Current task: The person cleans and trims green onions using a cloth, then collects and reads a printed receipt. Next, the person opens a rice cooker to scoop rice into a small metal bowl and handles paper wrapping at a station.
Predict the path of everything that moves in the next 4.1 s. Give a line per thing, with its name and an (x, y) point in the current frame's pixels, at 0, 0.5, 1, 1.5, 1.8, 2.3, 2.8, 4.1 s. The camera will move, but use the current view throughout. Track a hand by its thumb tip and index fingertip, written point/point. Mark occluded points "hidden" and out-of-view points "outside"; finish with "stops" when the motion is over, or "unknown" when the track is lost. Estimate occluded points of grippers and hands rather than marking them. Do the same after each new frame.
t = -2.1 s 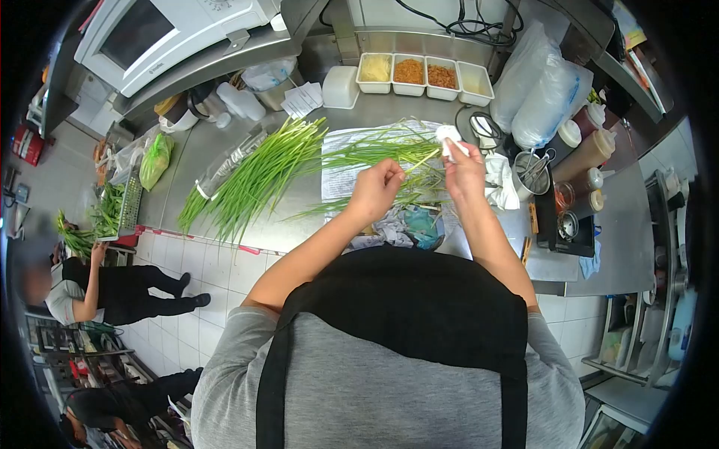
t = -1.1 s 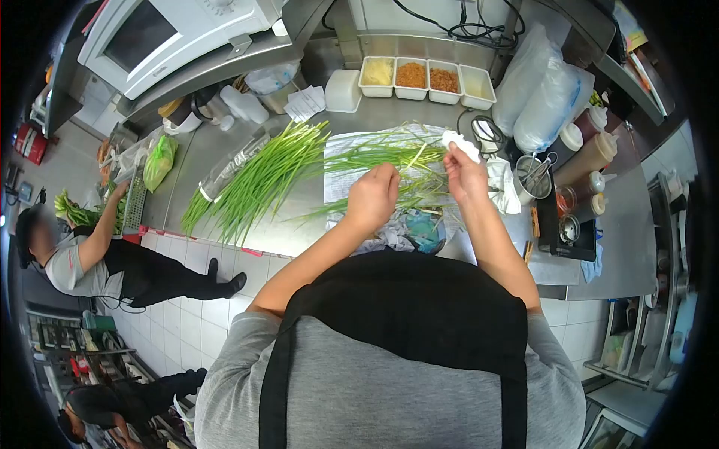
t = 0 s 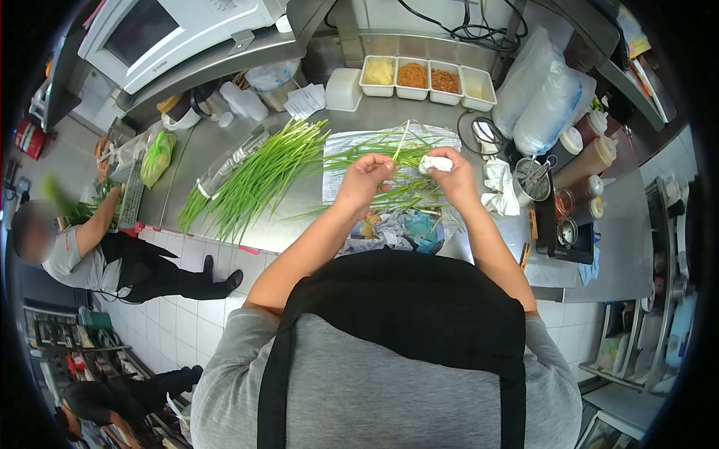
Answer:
crumpled white cloth: (435, 164) (407, 181) (491, 186) (469, 182) (486, 179) (485, 186) (486, 176) (441, 154)
green onion stalk: (398, 152) (320, 98) (275, 128) hidden hidden hidden hidden hidden
green onion stalk: hidden hidden hidden hidden hidden hidden (404, 143) (431, 144)
left hand: (391, 163)/(391, 164) (319, 109)/(324, 111) (269, 124)/(266, 115) (394, 167)/(399, 159) (394, 199)/(393, 192) (403, 191)/(405, 181) (397, 150)/(396, 147) (424, 156)/(420, 160)
right hand: (427, 169)/(430, 158) (400, 190)/(403, 178) (481, 186)/(481, 180) (468, 183)/(464, 176) (490, 179)/(485, 170) (483, 189)/(480, 181) (481, 186)/(482, 166) (451, 148)/(444, 144)

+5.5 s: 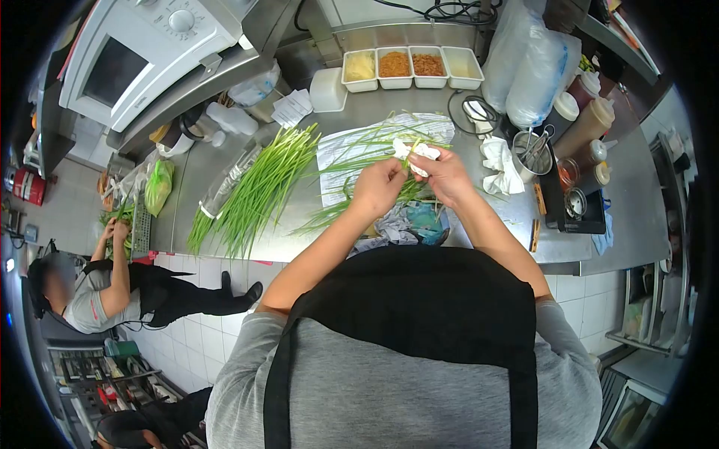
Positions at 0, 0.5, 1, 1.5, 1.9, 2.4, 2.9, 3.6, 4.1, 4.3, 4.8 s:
crumpled white cloth: (416, 154) (434, 151) (404, 153) (400, 146) (388, 160) (437, 171) (455, 159) (470, 167) (480, 182) (488, 174) (499, 171)
green onion stalk: (409, 156) (402, 140) (396, 142) (386, 138) (378, 138) (193, 135) hidden hidden hidden hidden hidden
green onion stalk: hidden hidden hidden hidden hidden hidden hidden hidden hidden (383, 149) (323, 158)
left hand: (403, 177)/(399, 178) (393, 139)/(392, 137) (395, 133)/(390, 132) (377, 117)/(373, 117) (365, 110)/(362, 111) (191, 115)/(191, 109) (368, 154)/(371, 142) (384, 139)/(388, 129) (373, 147)/(374, 136) (381, 165)/(380, 155) (322, 163)/(318, 157)
right hand: (413, 156)/(410, 151) (417, 155)/(423, 148) (393, 149)/(407, 145) (391, 142)/(406, 136) (386, 162)/(399, 154) (448, 161)/(448, 166) (460, 166)/(464, 163) (474, 172)/(476, 170) (485, 173)/(487, 162) (491, 165)/(489, 159) (507, 160)/(499, 157)

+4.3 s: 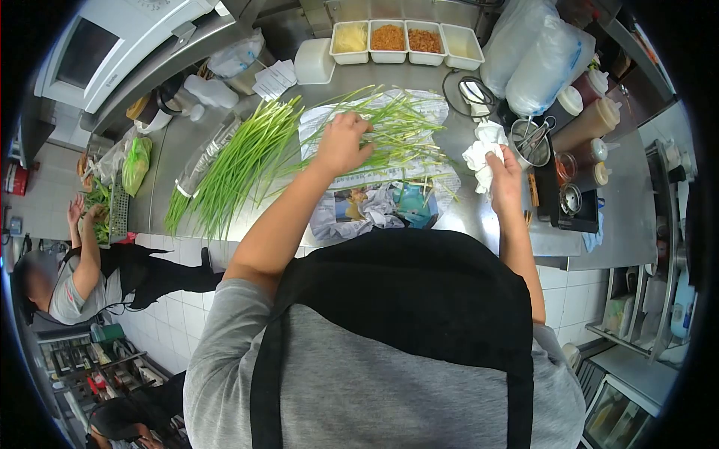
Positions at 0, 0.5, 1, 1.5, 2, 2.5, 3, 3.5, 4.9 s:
crumpled white cloth: (483, 161) (495, 158) (487, 150) (473, 151) (431, 130) (414, 139) (411, 140) (479, 125) (432, 159)
green onion stalk: (371, 126) (305, 134) (252, 146) hidden hidden hidden hidden hidden hidden
green onion stalk: hidden hidden hidden hidden (385, 102) (410, 135) (403, 142) (291, 110) (253, 120)
left hand: (369, 143)/(368, 132) (304, 139)/(300, 133) (247, 160)/(246, 157) (322, 106)/(317, 105) (375, 113)/(376, 120) (402, 141)/(398, 140) (399, 147)/(396, 147) (283, 122)/(283, 122) (246, 122)/(242, 117)
right hand: (488, 152)/(485, 145) (505, 148)/(496, 144) (498, 142)/(489, 139) (478, 143)/(474, 139) (439, 125)/(447, 125) (416, 136)/(416, 129) (419, 142)/(413, 135) (486, 126)/(484, 119) (438, 147)/(434, 140)

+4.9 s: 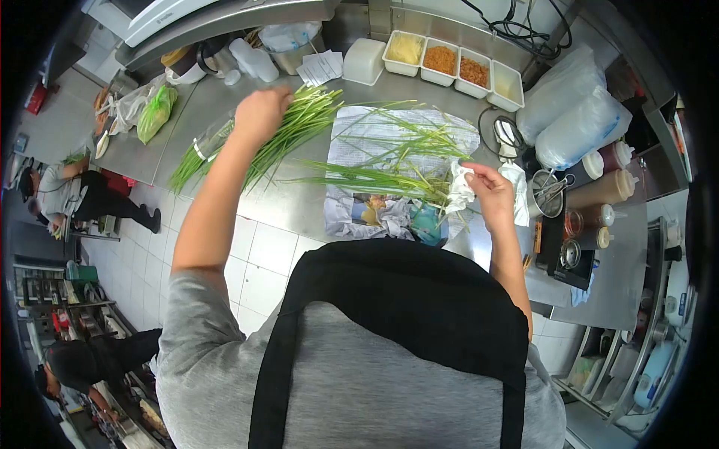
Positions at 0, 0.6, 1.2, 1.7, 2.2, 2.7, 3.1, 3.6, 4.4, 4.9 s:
crumpled white cloth: (458, 186) (483, 197) (445, 165) (468, 168) (495, 163) (497, 198) (502, 218) (506, 234) stops
green onion stalk: hidden (396, 106) (439, 144) (440, 165) (438, 161) (291, 79) hidden hidden hidden hidden
left hand: (289, 100)/(286, 94) (391, 103)/(387, 99) (431, 153)/(434, 152) (434, 167)/(430, 168) (431, 169)/(427, 172) (280, 84)/(279, 81) (366, 114)/(365, 101) (412, 146)/(416, 134) (397, 158)/(407, 148) (409, 155)/(420, 148)
right hand: (466, 177)/(465, 169) (496, 191)/(493, 184) (447, 152)/(445, 144) (478, 162)/(475, 152) (507, 155)/(506, 153) (511, 193)/(510, 190) (514, 208)/(506, 198) (518, 225)/(509, 213) stops

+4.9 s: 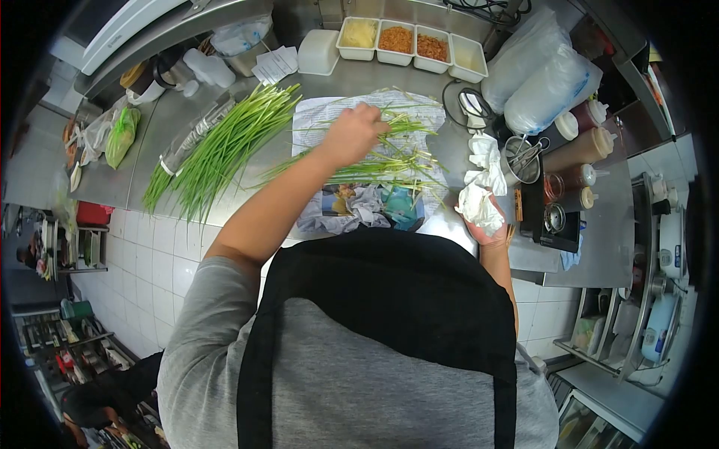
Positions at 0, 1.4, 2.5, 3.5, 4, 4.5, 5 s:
crumpled white cloth: (479, 207) (477, 207) (430, 151) (424, 163) (427, 165) (457, 153) (434, 139)
green onion stalk: hidden hidden (405, 148) (391, 153) (389, 153) (421, 129) (414, 147)
left hand: (372, 138)/(383, 130) (380, 173)/(383, 153) (365, 126)/(361, 121) (383, 160)/(381, 159) (371, 143)/(369, 138) (412, 142)/(416, 140) (406, 158)/(404, 156)
right hand: (490, 197)/(483, 189) (489, 196)/(483, 187) (431, 144)/(430, 137) (428, 153)/(425, 129) (427, 155)/(421, 145) (462, 136)/(456, 122) (440, 135)/(437, 126)

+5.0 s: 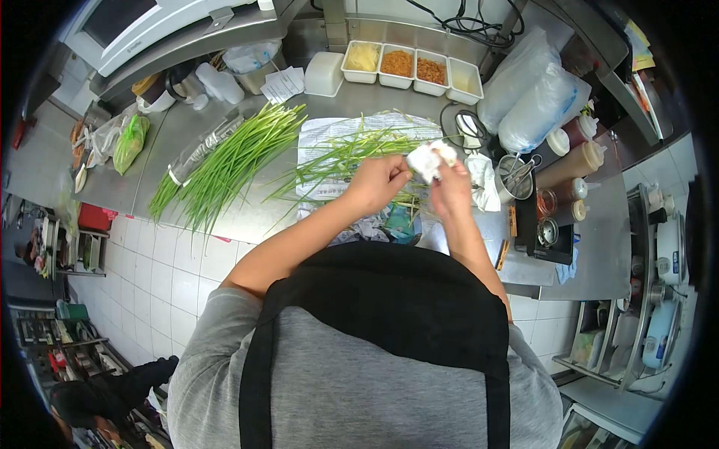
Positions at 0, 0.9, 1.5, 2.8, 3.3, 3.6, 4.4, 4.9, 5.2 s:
crumpled white cloth: (430, 158) (432, 201) (432, 201) (459, 187) (464, 172) (469, 183) (469, 201) (465, 199) (450, 183)
green onion stalk: (412, 166) (404, 156) (250, 89) hidden hidden hidden hidden hidden hidden
green onion stalk: hidden hidden hidden (338, 121) (346, 123) (360, 133) hidden hidden hidden
left hand: (404, 176)/(403, 174) (395, 166)/(393, 167) (242, 96)/(239, 93) (319, 122)/(325, 118) (322, 72)/(326, 66) (345, 125)/(350, 118) (380, 149)/(386, 143) (369, 174)/(366, 169) (367, 167)/(364, 163)
right hand: (436, 154)/(433, 146) (422, 158)/(424, 155) (484, 133)/(480, 132) (460, 195)/(465, 185) (460, 179)/(469, 175) (465, 189)/(474, 185) (465, 204)/(472, 202) (460, 201)/(468, 198) (450, 187)/(457, 182)

